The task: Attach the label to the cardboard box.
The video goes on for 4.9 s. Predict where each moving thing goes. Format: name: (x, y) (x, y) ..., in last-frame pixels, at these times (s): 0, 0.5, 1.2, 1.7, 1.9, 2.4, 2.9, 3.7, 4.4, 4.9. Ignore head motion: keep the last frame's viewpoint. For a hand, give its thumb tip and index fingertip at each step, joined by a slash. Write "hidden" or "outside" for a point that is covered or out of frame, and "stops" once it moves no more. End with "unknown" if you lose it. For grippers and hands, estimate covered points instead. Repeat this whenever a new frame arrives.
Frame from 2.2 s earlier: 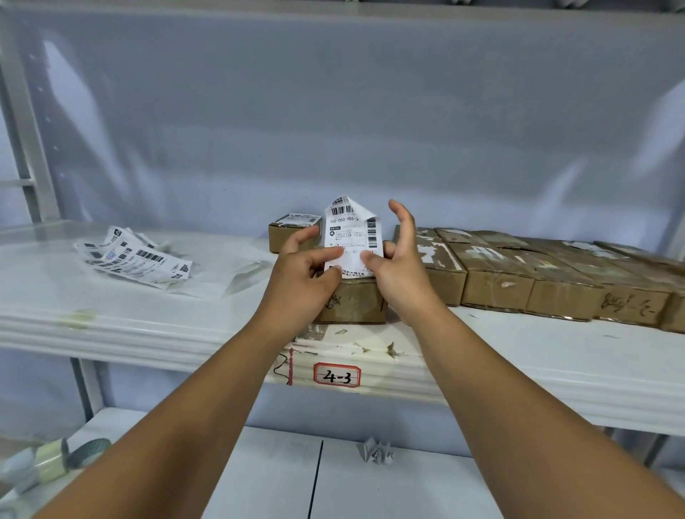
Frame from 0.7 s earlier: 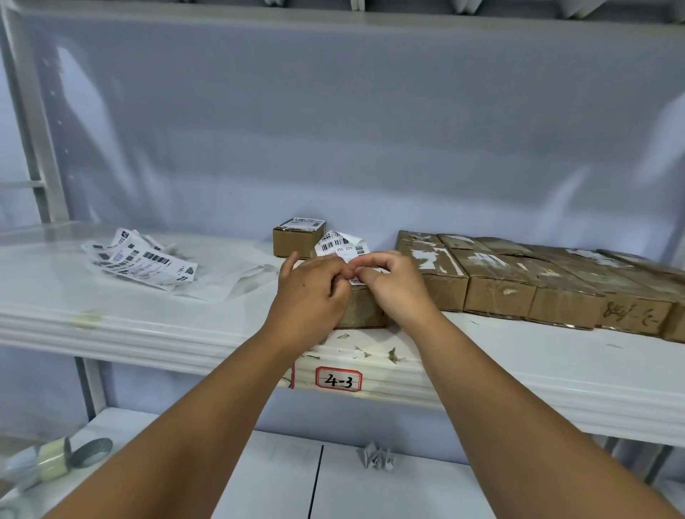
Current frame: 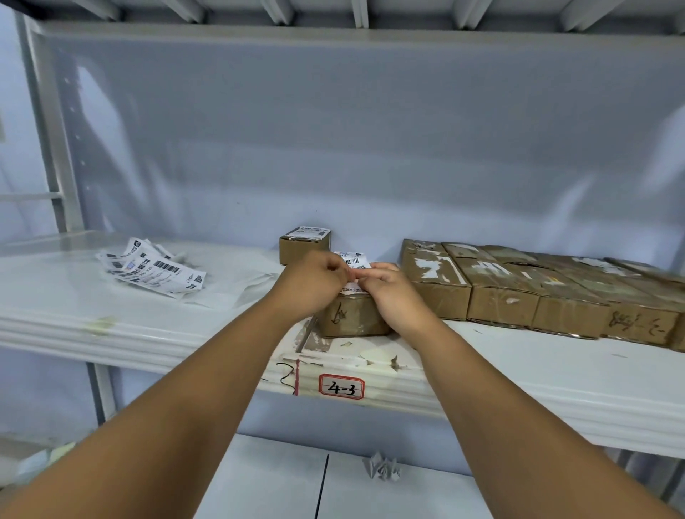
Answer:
small cardboard box with black scribble: (353, 311) (352, 308) (350, 309) (348, 309) (347, 310) (351, 320) (351, 309) (333, 291) (338, 253) (332, 251)
white shipping label: (352, 268) (348, 278) (350, 290) (362, 290) (362, 293) (356, 284) (329, 271) (336, 269) (346, 240) (337, 237)
left hand: (345, 267)/(358, 278) (344, 266)/(353, 270) (366, 272)/(364, 279) (379, 275)/(370, 261) (388, 280)/(384, 266) (379, 288)/(352, 301) (362, 309)/(377, 293) (315, 289)/(322, 261) (316, 256)/(318, 241) (310, 265)/(314, 232)
right hand: (361, 276)/(344, 266) (354, 280)/(352, 264) (358, 284)/(374, 248) (380, 273)/(364, 250) (387, 249)/(362, 253) (367, 284)/(345, 276) (361, 265)/(341, 273) (329, 291)/(340, 260) (355, 257)/(349, 247) (344, 262)/(337, 240)

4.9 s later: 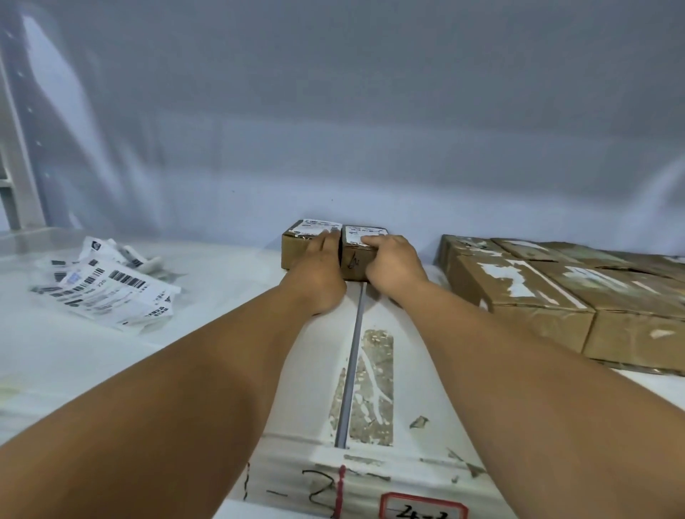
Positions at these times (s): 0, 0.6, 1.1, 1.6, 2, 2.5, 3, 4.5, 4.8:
cardboard box with torn white patch: (519, 301) (519, 301) (519, 301) (519, 301) (520, 292) (436, 257) (307, 292) (269, 322) (269, 322)
white shipping label: (118, 290) (118, 290) (118, 290) (118, 290) (118, 290) (118, 290) (118, 290) (101, 278) (99, 255)
translucent backing sheet: (232, 369) (232, 369) (232, 369) (297, 355) (305, 381) (251, 296) (160, 273) hidden hidden
left hand: (330, 271)/(334, 227) (322, 267)/(329, 233) (298, 304)/(285, 268) (246, 324)/(284, 261) (264, 313)/(295, 282) (240, 314)/(262, 296) (227, 317)/(250, 268) (4, 321)/(12, 307) outside/(28, 274)
right hand: (375, 266)/(363, 237) (370, 265)/(358, 218) (388, 305)/(367, 271) (486, 316)/(470, 252) (467, 326)/(503, 286) (417, 290)/(443, 262) (301, 334)/(304, 267) (116, 319)/(130, 287) (144, 286)/(126, 306)

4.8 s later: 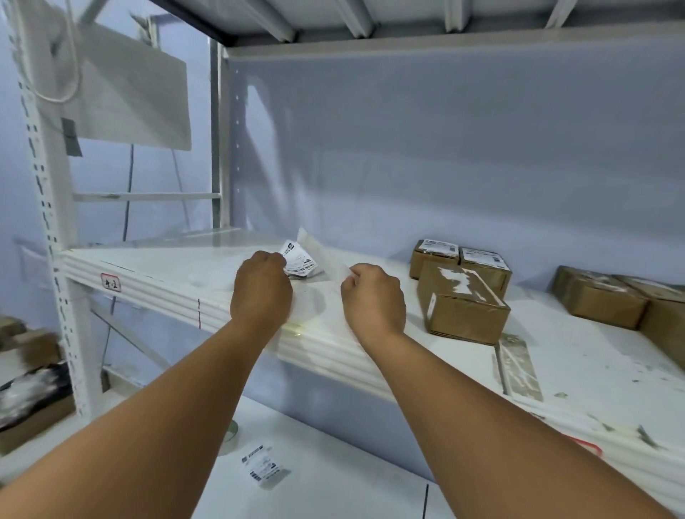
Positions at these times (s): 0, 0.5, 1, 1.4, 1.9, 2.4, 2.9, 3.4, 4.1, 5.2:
white shipping label: (323, 256) (376, 216) (427, 245) (499, 258) (440, 209) (353, 242) (348, 253) (371, 236) (477, 238) (463, 252)
translucent backing sheet: hidden hidden (434, 275) (404, 264) (329, 248) (266, 209) (257, 246) (250, 255) stops
left hand: (267, 276)/(279, 263) (409, 259)/(414, 260) (414, 279)/(423, 282) (361, 312)/(370, 299) (304, 291)/(310, 272) (228, 220)/(234, 223) (246, 266)/(240, 267) (370, 260)/(379, 254) (465, 266)/(482, 251) (448, 280)/(448, 251)
right hand: (359, 279)/(352, 290) (406, 263)/(408, 221) (481, 270)/(468, 279) (575, 288)/(552, 284) (471, 246)/(461, 242) (367, 267)/(369, 257) (366, 274)/(360, 268) (385, 278)/(375, 264) (513, 262)/(502, 248) (487, 287)/(478, 267)

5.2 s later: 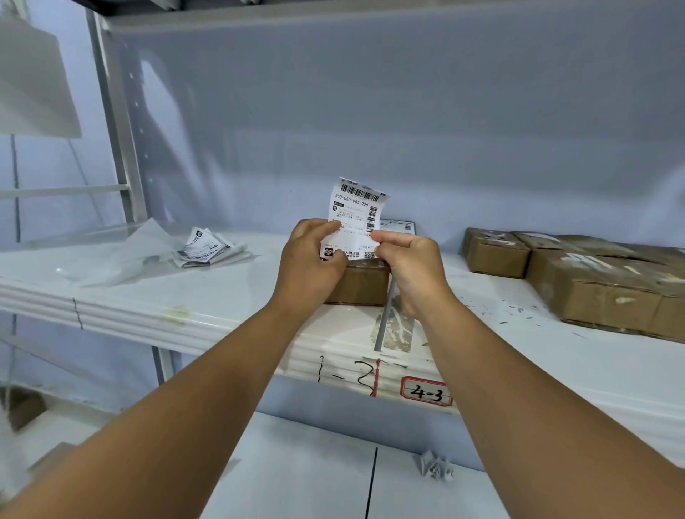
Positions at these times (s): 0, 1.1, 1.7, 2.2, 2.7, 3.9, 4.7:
cardboard box with torn white patch: (360, 282) (360, 282) (360, 282) (360, 282) (360, 282) (337, 285) (351, 299)
white shipping label: (353, 219) (357, 224) (359, 225) (356, 234) (359, 237) (334, 255) (354, 270)
left hand: (337, 248)/(338, 220) (339, 253)/(339, 223) (341, 254)/(351, 237) (341, 255)/(357, 253) (342, 253)/(354, 240) (320, 246)/(331, 242) (335, 259)/(351, 256)
right hand: (376, 251)/(368, 233) (375, 253)/(371, 236) (375, 254)/(374, 234) (376, 250)/(371, 242) (374, 251)/(368, 253) (358, 262)/(343, 252) (363, 261)/(354, 247)

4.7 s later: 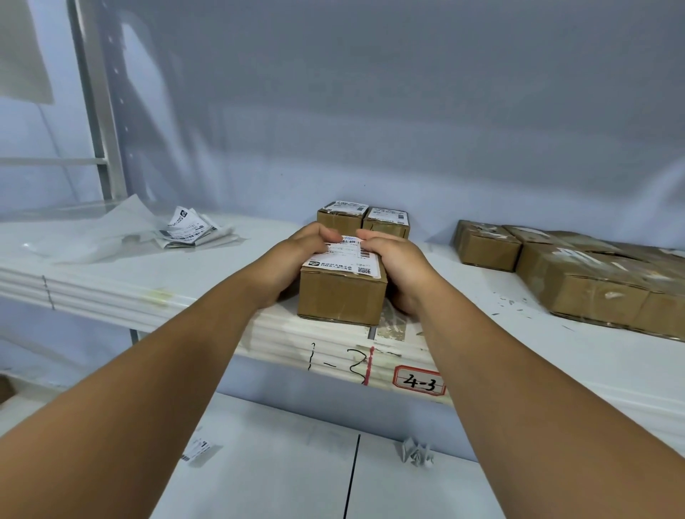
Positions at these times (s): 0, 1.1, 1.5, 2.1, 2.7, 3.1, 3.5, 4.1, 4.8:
cardboard box with torn white patch: (342, 287) (339, 291) (334, 281) (335, 263) (329, 248) (343, 246) (325, 244) stops
white shipping label: (346, 258) (345, 253) (340, 249) (341, 240) (332, 227) (335, 225) (329, 226) stops
worn cardboard box with label scraps: (487, 245) (487, 245) (487, 245) (487, 245) (487, 245) (487, 245) (491, 235) (484, 237) (452, 274)
left hand: (329, 245)/(345, 242) (352, 269)/(357, 240) (325, 243)/(327, 245) (317, 261)/(324, 232) (314, 242)/(311, 217) (343, 236)/(351, 221) (452, 263)/(454, 242) (464, 253)/(461, 230) (456, 269)/(451, 264)
right hand: (357, 248)/(348, 233) (341, 271)/(352, 239) (348, 258)/(352, 242) (356, 266)/(358, 244) (345, 254)/(346, 232) (392, 254)/(388, 229) (465, 254)/(463, 236) (471, 258)/(477, 229) (486, 258)/(465, 255)

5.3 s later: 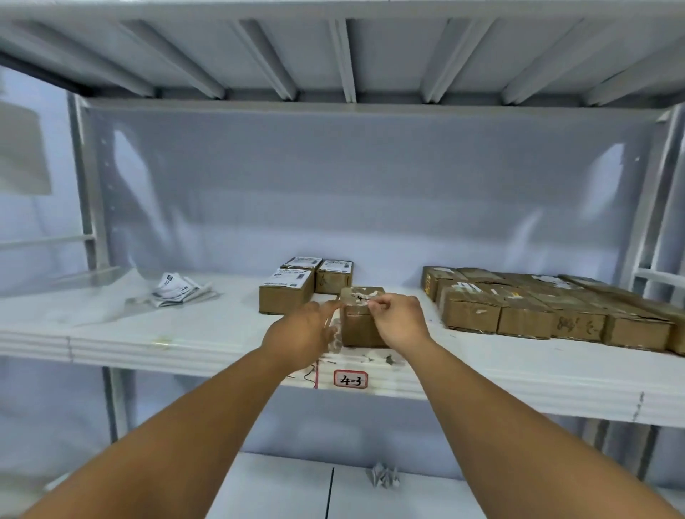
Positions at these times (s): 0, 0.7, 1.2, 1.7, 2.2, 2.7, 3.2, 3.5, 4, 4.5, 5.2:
white shipping label: (175, 287) (175, 287) (175, 287) (175, 289) (177, 283) (185, 270) (280, 254) (336, 262) (345, 245) (380, 251) (319, 223)
translucent backing sheet: hidden hidden hidden hidden hidden hidden hidden hidden hidden (338, 261) (227, 272)
left hand: (335, 324)/(344, 294) (170, 308)/(179, 304) (124, 296)/(138, 277) (129, 297)/(118, 295) (133, 297)/(127, 285) (147, 257)/(164, 277) (243, 268)/(238, 255) (294, 266)/(302, 264) (335, 258)/(341, 251) (309, 272)/(313, 266) (212, 281)/(218, 279)
right hand: (372, 298)/(368, 300) (218, 312)/(205, 310) (186, 299)/(174, 285) (181, 299)/(181, 295) (195, 275)/(197, 290) (198, 247)/(202, 276) (314, 245)/(317, 232) (372, 240)/(368, 231) (334, 249)/(342, 256) (406, 245)/(399, 254) (322, 238)/(312, 235)

